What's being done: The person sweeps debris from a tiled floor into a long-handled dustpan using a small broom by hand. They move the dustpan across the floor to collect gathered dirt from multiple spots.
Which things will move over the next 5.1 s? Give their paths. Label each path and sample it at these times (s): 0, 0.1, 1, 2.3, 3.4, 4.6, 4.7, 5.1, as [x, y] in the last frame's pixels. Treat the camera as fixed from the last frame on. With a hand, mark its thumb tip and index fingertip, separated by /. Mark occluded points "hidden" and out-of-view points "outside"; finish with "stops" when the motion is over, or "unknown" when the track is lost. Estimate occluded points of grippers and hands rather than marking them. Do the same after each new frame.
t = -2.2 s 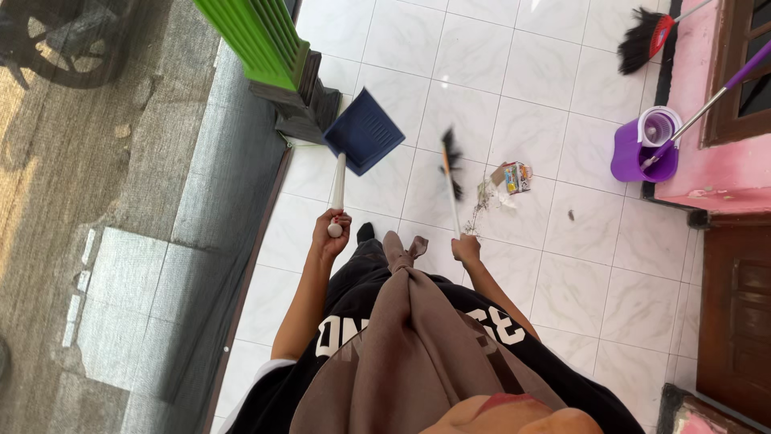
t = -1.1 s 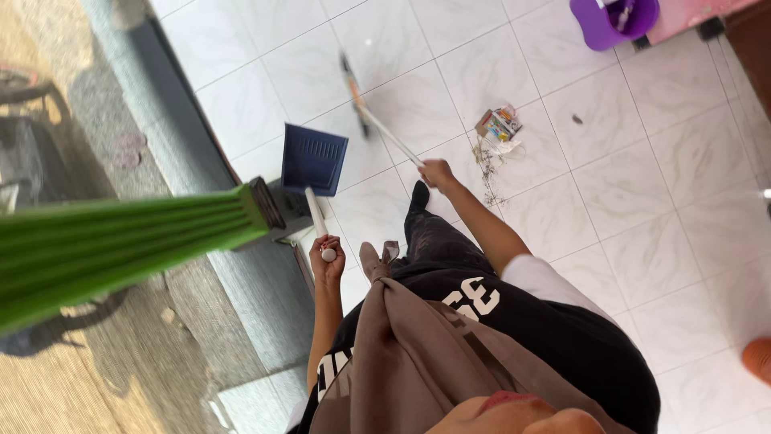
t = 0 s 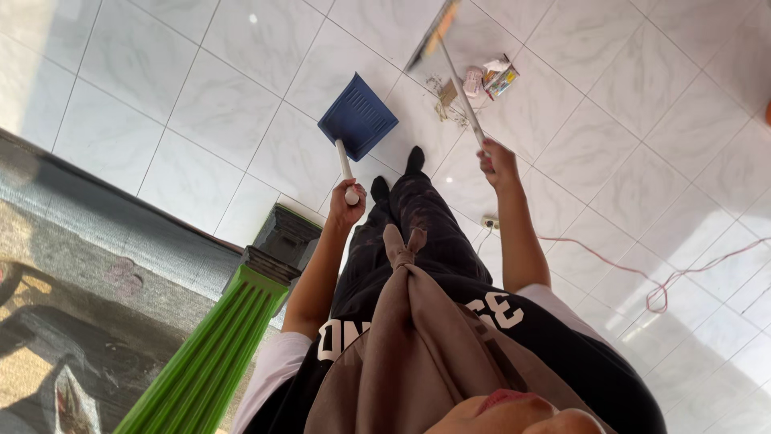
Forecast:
blue long-handled dustpan: [358, 118] [364, 117] [393, 118] [422, 107] [367, 116] [316, 152] [319, 157] [321, 143]
orange broom with black bristles and white handle: [438, 34] [424, 13] [522, 55] [508, 112] [486, 88] [343, 133] [330, 143] [432, 102]
colorful snack wrapper: [500, 78] [500, 78] [500, 78] [472, 121] [361, 118] [309, 148] stops
small pink-white packet: [473, 81] [473, 81] [473, 81] [408, 116] hidden hidden hidden hidden
left hand: [353, 178]/[353, 184] [360, 173]/[358, 179] [372, 164]/[362, 160] [400, 121]/[398, 116] [346, 132]/[343, 132] [291, 158]/[291, 159] [290, 161]/[290, 162] [292, 180]/[289, 174]
right hand: [483, 141]/[480, 138] [475, 110]/[470, 109] [530, 145]/[527, 151] [523, 254]/[530, 241] [500, 191]/[506, 178] [438, 200]/[434, 184] [444, 213]/[439, 196] [490, 224]/[497, 214]

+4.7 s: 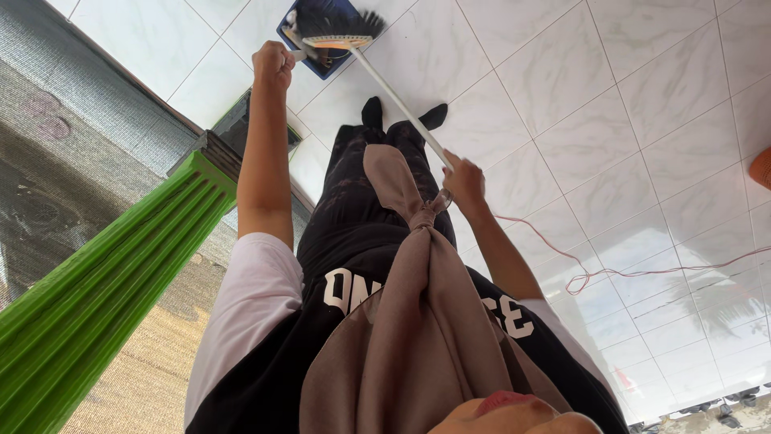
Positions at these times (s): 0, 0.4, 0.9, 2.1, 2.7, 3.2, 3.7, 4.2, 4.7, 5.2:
blue long-handled dustpan: [320, 51] [328, 33] [360, 51] [725, 150] outside outside outside outside outside outside
orange broom with black bristles and white handle: [340, 39] [478, 30] [373, 45] [654, 198] [749, 232] outside outside outside outside outside
colorful snack wrapper: [309, 32] [314, 33] [340, 51] hidden hidden hidden hidden hidden hidden hidden
small pink-white packet: hidden hidden hidden [705, 133] outside outside hidden hidden hidden hidden
crumpled white tissue: hidden hidden hidden [716, 127] outside outside outside [694, 158] [607, 131] [607, 131]
left hand: [282, 43]/[282, 45] [279, 69]/[277, 61] [313, 59]/[311, 61] [677, 146]/[672, 137] outside outside outside outside outside outside
right hand: [444, 170]/[445, 149] [485, 196]/[496, 187] [445, 217]/[450, 202] [568, 288]/[566, 284] [638, 300]/[631, 298] [689, 327]/[681, 325] [724, 341]/[717, 338] [770, 356]/[759, 349] outside outside

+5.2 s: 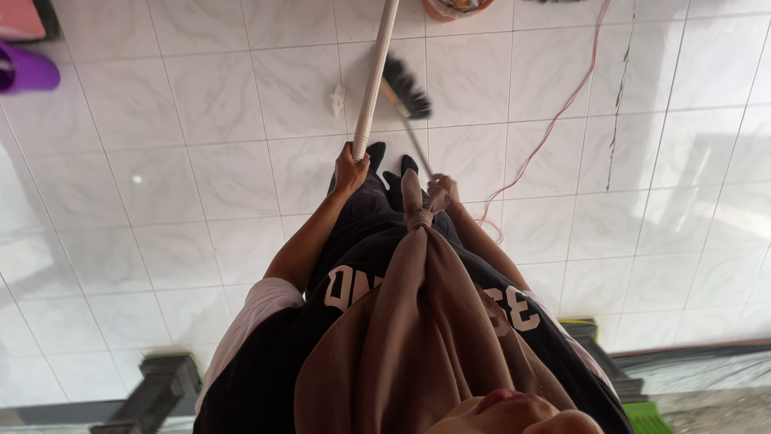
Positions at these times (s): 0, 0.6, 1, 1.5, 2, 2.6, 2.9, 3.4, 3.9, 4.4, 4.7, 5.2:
blue long-handled dustpan: [384, 30] [247, 136] [177, 178] [171, 261] [173, 305] [239, 351] [258, 368] [264, 368] [230, 403] outside outside outside
orange broom with black bristles and white handle: [399, 92] [359, 49] [298, 93] [167, 109] [193, 122] [239, 278] [284, 236] [198, 299] [202, 312] [252, 369] [140, 382] [227, 401]
left hand: [366, 158]/[361, 150] [327, 211]/[320, 201] [263, 230]/[261, 231] [229, 269]/[229, 270] [237, 285]/[237, 285] [284, 305]/[284, 305] [300, 310]/[301, 311] [301, 326]/[301, 326] [256, 376]/[257, 377] [224, 421]/[225, 420] [204, 430]/[205, 429] [167, 426]/[168, 424]
right hand: [429, 175]/[434, 166] [448, 141]/[450, 139] [361, 141]/[367, 148] [299, 114]/[300, 115] [240, 114]/[246, 114] [242, 146]/[254, 145] [246, 155]/[248, 147] [230, 219]/[221, 208] [206, 264]/[207, 261] [190, 310]/[191, 303] [172, 326]/[172, 321] [179, 341]/[184, 338]

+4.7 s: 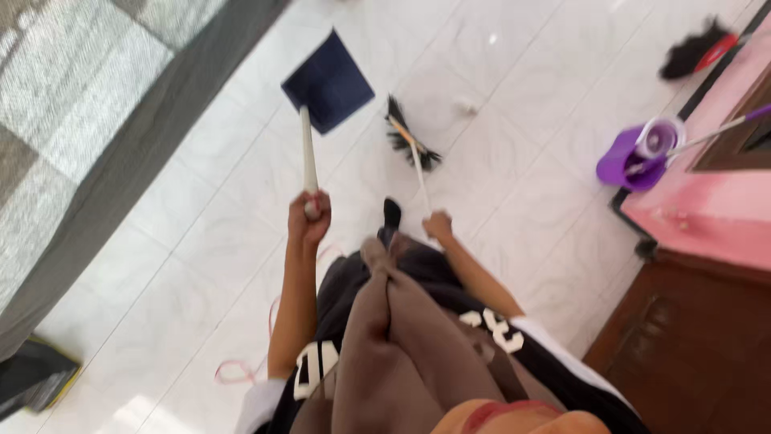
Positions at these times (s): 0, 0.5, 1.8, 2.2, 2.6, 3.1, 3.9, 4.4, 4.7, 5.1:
blue long-handled dustpan: [328, 83] [365, 44] outside outside [528, 26] [575, 59] [658, 118] [664, 165] [654, 175] [653, 165]
orange broom with black bristles and white handle: [406, 134] [309, 164] [486, 213] [535, 78] [609, 272] [592, 197] [636, 366] [656, 301] [714, 277] [714, 303]
left hand: [317, 199]/[317, 195] [350, 144]/[350, 142] [442, 1]/[442, 2] [456, 6]/[457, 7] [476, 32]/[478, 34] [518, 68]/[517, 67] [607, 110]/[607, 110] [620, 179]/[618, 178] [610, 189]/[610, 188] [603, 192]/[602, 189]
right hand: [423, 225]/[426, 227] [404, 203]/[401, 203] [466, 201]/[470, 209] [487, 157]/[483, 158] [524, 294]/[521, 299] [543, 230]/[540, 236] [581, 378]/[574, 372] [609, 347]/[607, 346] [674, 371]/[663, 367] [675, 339]/[671, 343]

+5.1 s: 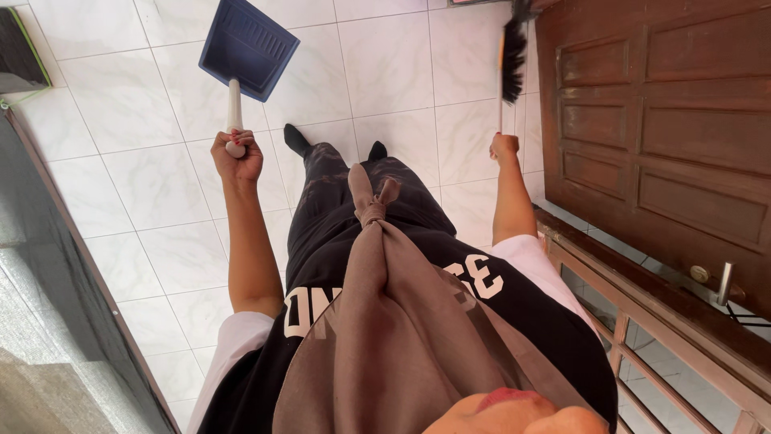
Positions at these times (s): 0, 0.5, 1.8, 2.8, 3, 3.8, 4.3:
blue long-handled dustpan: [248, 49] [219, 73] outside outside outside outside outside
orange broom with black bristles and white handle: [506, 60] [512, 40] outside [119, 48] [143, 64] [34, 120] outside
left hand: [233, 136]/[234, 132] [227, 142]/[226, 139] [88, 34]/[87, 31] [40, 87]/[45, 86] [52, 114]/[57, 113] outside outside
right hand: [497, 131]/[495, 140] [514, 122]/[509, 132] [333, 39]/[333, 46] [279, 5]/[289, 6] [242, 6]/[249, 5] [126, 61]/[133, 65] outside

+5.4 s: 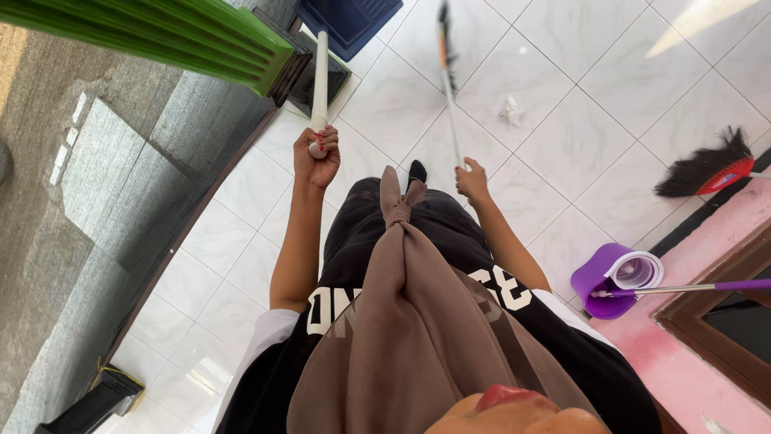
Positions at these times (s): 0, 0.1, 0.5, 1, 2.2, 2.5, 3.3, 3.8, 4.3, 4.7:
blue long-handled dustpan: [347, 20] [339, 5] outside outside outside outside outside outside outside outside
orange broom with black bristles and white handle: [445, 51] [395, 37] outside outside outside outside outside outside outside outside
left hand: [320, 135]/[323, 129] [315, 113]/[319, 107] [273, 7]/[276, 5] outside outside outside outside outside outside outside
right hand: [455, 167]/[462, 157] [435, 150]/[440, 141] [437, 79]/[438, 77] [450, 58]/[450, 63] outside outside outside outside outside outside

